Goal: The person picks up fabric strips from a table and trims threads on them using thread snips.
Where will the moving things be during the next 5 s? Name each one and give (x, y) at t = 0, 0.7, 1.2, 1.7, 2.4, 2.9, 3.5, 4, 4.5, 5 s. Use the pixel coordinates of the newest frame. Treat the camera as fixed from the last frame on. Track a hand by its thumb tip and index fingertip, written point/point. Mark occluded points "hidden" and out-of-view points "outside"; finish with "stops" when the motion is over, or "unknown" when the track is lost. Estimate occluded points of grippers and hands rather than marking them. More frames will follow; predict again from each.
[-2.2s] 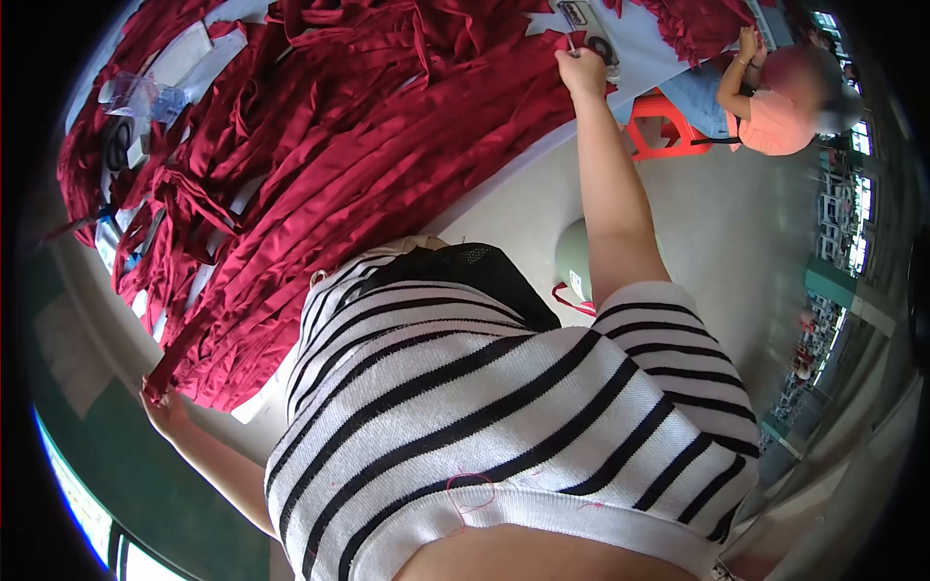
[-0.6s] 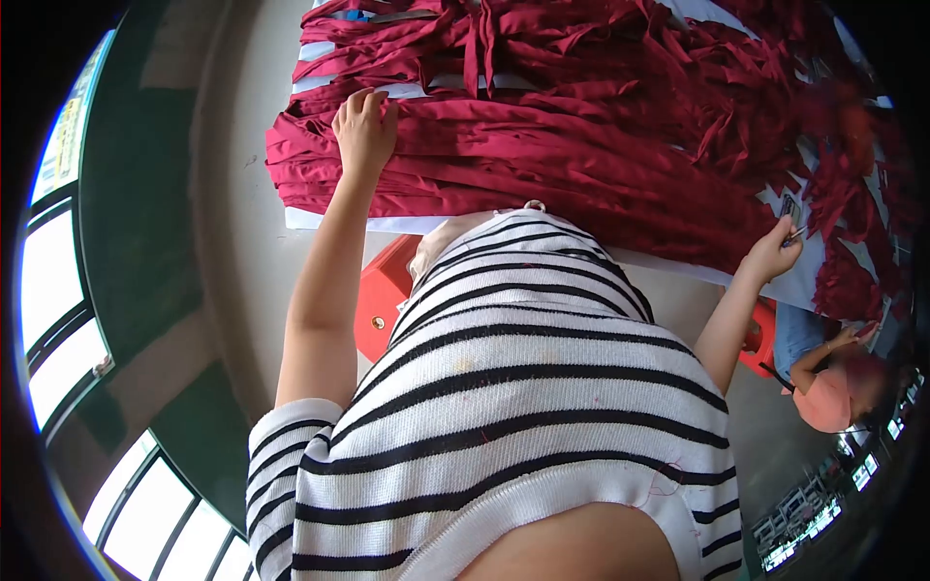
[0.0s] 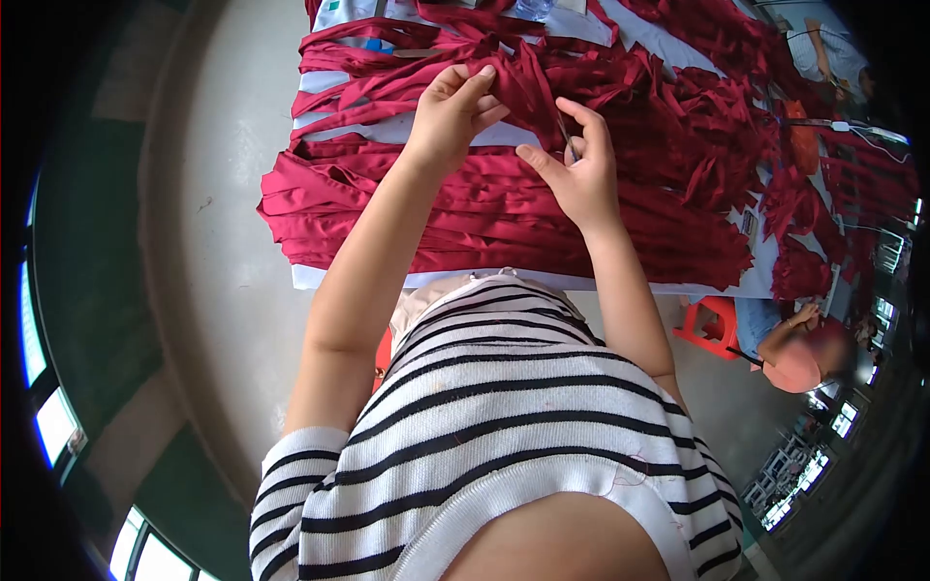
thread snips: (567, 137) (611, 215) (685, 200) (668, 195) (640, 242) (631, 194) (520, 167) (522, 140) (577, 118) (559, 140)
red fabric strip: (516, 80) (531, 148) (582, 148) (570, 127) (558, 176) (558, 184) (529, 174) (528, 161) (520, 119) (502, 164)
left hand: (486, 73)/(477, 78) (474, 111)/(481, 126) (562, 119)/(545, 88) (506, 110)/(490, 56) (500, 128)/(516, 137) (507, 179)/(521, 134) (504, 191)/(520, 130) (497, 185)/(504, 108) (499, 145)/(505, 79) (507, 179)/(538, 112)
right hand: (536, 141)/(562, 115) (588, 208)/(591, 192) (663, 204)/(662, 194) (644, 200)/(641, 189) (615, 254)/(613, 241) (624, 203)/(611, 183) (519, 166)/(524, 163) (522, 152)/(525, 152) (541, 134)/(549, 123) (525, 145)/(540, 132)

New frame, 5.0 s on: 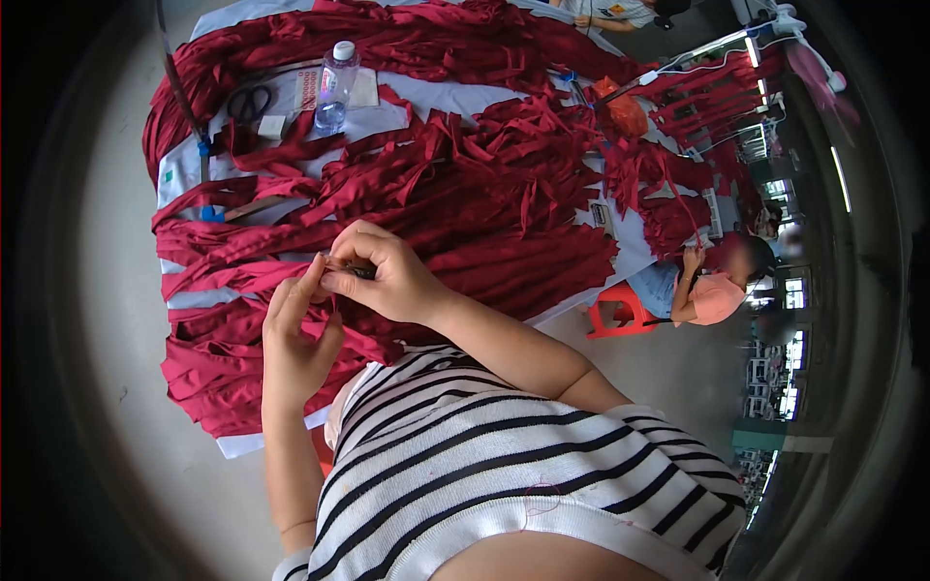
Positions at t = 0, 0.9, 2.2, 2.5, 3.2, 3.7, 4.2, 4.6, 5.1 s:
thread snips: (353, 269) (382, 262) (432, 293) (395, 309) (373, 348) (374, 339) (364, 351) stops
red fabric strip: (331, 298) (366, 332) (364, 367) (328, 386) (342, 351) stops
left hand: (329, 319)/(324, 257) (345, 325)/(360, 319) (371, 407)/(357, 404) (316, 378)/(320, 373) (346, 369)/(339, 342) (337, 362)/(332, 341) (326, 359)/(332, 337) (329, 361)/(335, 339) (336, 359)/(337, 344)
right hand: (328, 286)/(336, 270) (367, 292)/(352, 285) (416, 308)/(410, 301) (397, 324)/(381, 304) (375, 356)/(362, 329) (373, 353)/(368, 329) (371, 365)/(363, 340) stops

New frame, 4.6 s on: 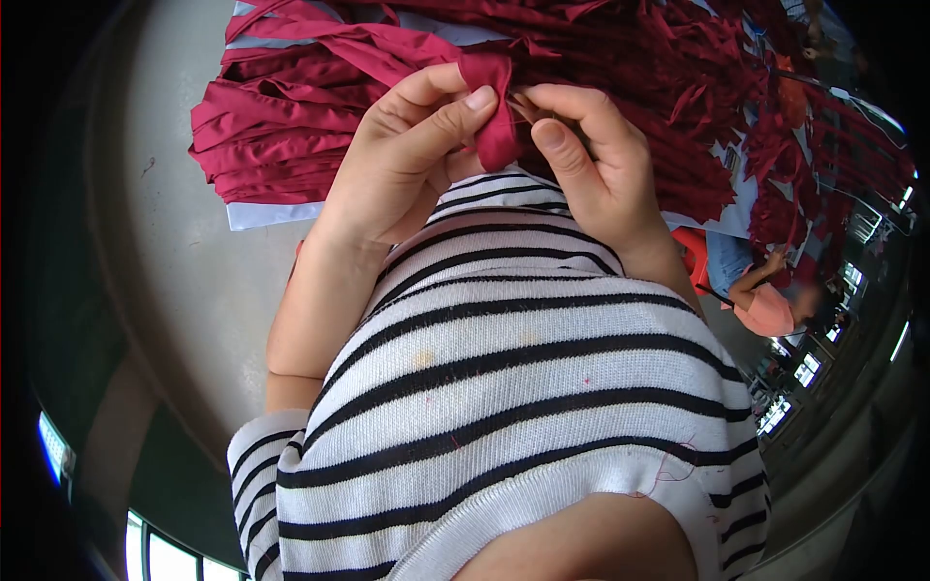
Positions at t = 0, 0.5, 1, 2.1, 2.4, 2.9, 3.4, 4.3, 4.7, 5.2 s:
thread snips: (529, 109) (530, 110) (523, 101) outside (791, 1) (739, 23) (677, 56) (644, 35) (621, 20) (641, 30)
red fabric strip: (493, 99) (489, 93) (491, 91) outside outside outside (605, 35) (618, 78) stops
left hand: (462, 96)/(489, 70) (482, 94)/(494, 75) (478, 90)/(491, 72) outside unknown
right hand: (533, 131)/(531, 98) (522, 128)/(529, 93) (526, 120)/(533, 90) outside outside outside (621, 61)/(639, 34) (607, 46)/(650, 6) (605, 38)/(633, 2) (645, 47)/(645, 19)

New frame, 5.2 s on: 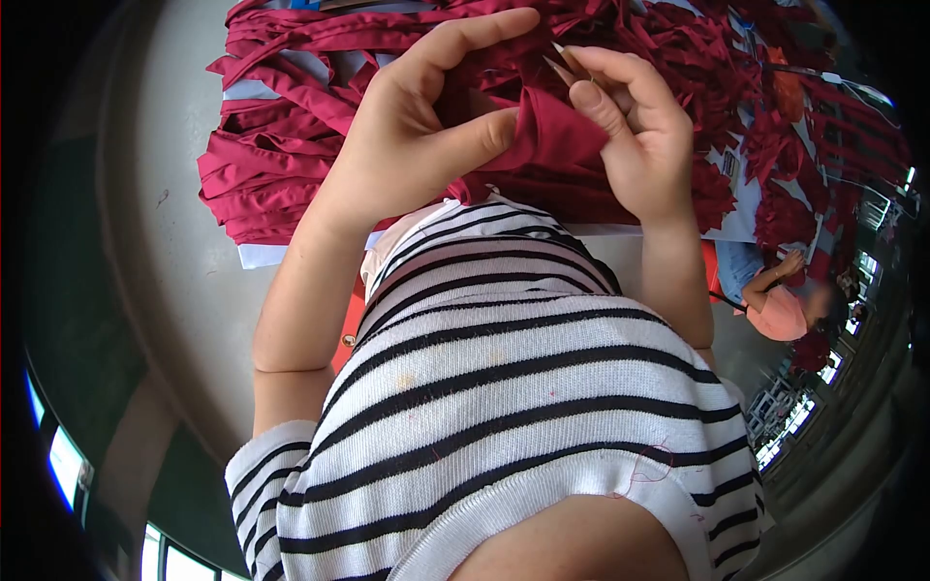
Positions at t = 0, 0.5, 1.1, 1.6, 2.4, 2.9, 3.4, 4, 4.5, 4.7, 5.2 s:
thread snips: (570, 70) (573, 112) (665, 17) hidden hidden (753, 226) (669, 178) (423, 111) (517, 36) (516, 25) (472, 114)
red fabric strip: (549, 128) (543, 125) (509, 64) (650, 96) (680, 141) (693, 164) (503, 153) (486, 155) (454, 140) (458, 138) hidden
red fabric strip: hidden hidden hidden hidden hidden hidden hidden hidden (455, 27) (443, 23) (423, 115)
left hand: (524, 113)/(519, 9) (512, 143)/(554, 57) (499, 50)/outside unknown
right hand: (574, 88)/(574, 56) (582, 117)/(578, 95) (571, 31)/outside (751, 6)/(758, 9) (830, 144)/(832, 139) (771, 213)/(774, 216) (737, 185)/(744, 199) (421, 134)/(445, 121) (492, 10)/(497, 20) (483, 25)/(480, 21) (452, 138)/(442, 114)

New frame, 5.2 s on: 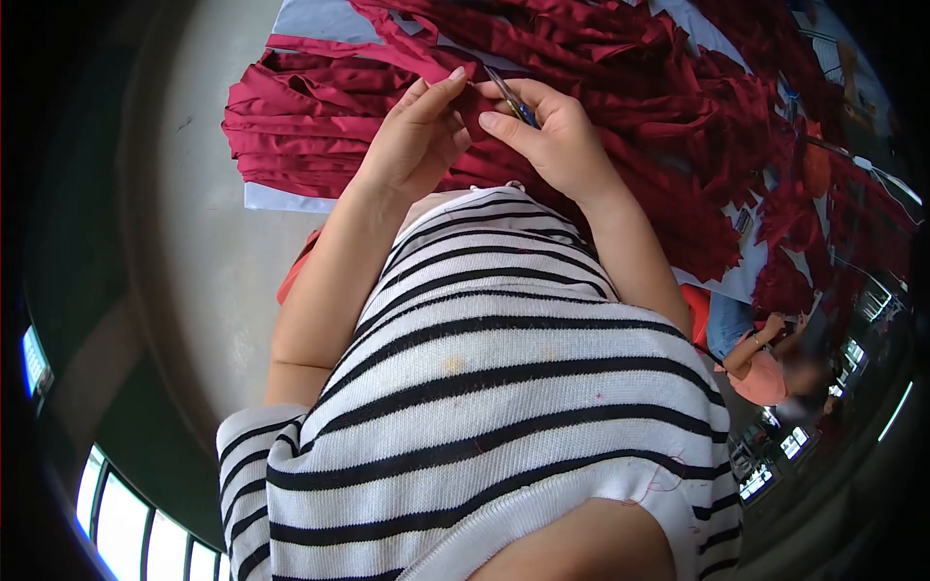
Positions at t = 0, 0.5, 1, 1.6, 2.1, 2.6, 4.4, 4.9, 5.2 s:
thread snips: (513, 100) (479, 144) (581, 159) (519, 136) (499, 122) (615, 92) (818, 322) (754, 262) (753, 268)
red fabric strip: (465, 90) (434, 117) (506, 152) (506, 141) (481, 131) (491, 75) (788, 203) (653, 181) (634, 185)
left hand: (455, 75)/(460, 84) (450, 142)/(434, 135) (485, 133)/(498, 97) (492, 160)/(497, 123) (486, 171)/(500, 108) (403, 83)/(410, 35) unknown
right hand: (487, 118)/(483, 94) (455, 168)/(455, 159) (543, 176)/(534, 155) (523, 143)/(547, 150) (502, 129)/(524, 129) (597, 97)/(602, 88) (829, 314)/(823, 322) (748, 265)/(757, 263) (739, 263)/(741, 270)

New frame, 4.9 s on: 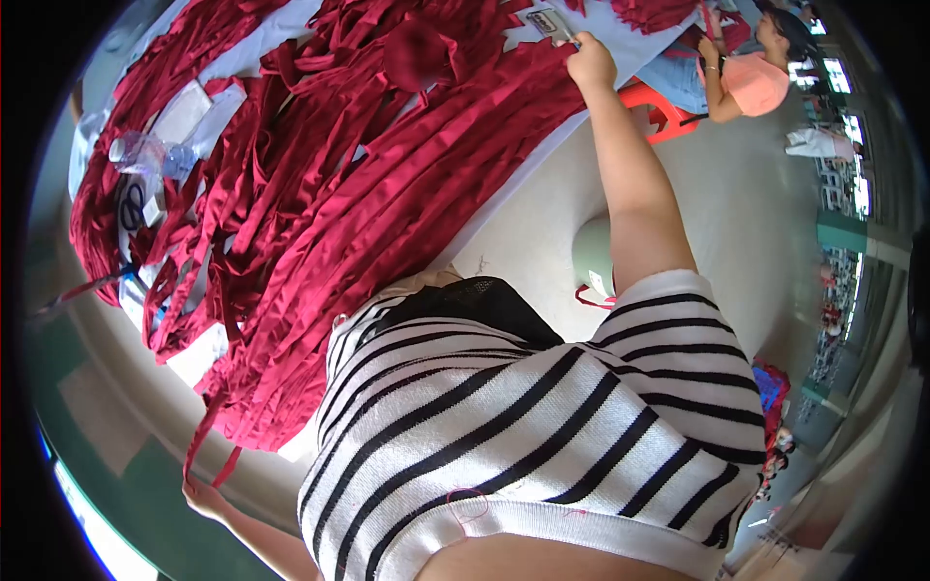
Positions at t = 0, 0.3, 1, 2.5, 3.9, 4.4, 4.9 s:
thread snips: (574, 42) (580, 48) (593, 62) hidden (235, 274) (313, 304) (298, 358)
red fabric strip: (363, 196) (384, 195) (395, 176) (383, 222) hidden hidden hidden
red fabric strip: hidden hidden hidden hidden (204, 309) (244, 348) (227, 424)
left hand: (185, 476)/(185, 475) (205, 454)/(205, 456) (213, 451)/(214, 455) (228, 443)/(212, 443) (194, 340)/(212, 303) (220, 360)/(224, 357) (214, 436)/(210, 424)
right hand: (572, 52)/(578, 39) (580, 55)/(594, 54) (577, 66)/(582, 69) (571, 67)/(576, 74) (238, 288)/(227, 284) (314, 319)/(309, 313) (302, 371)/(291, 356)

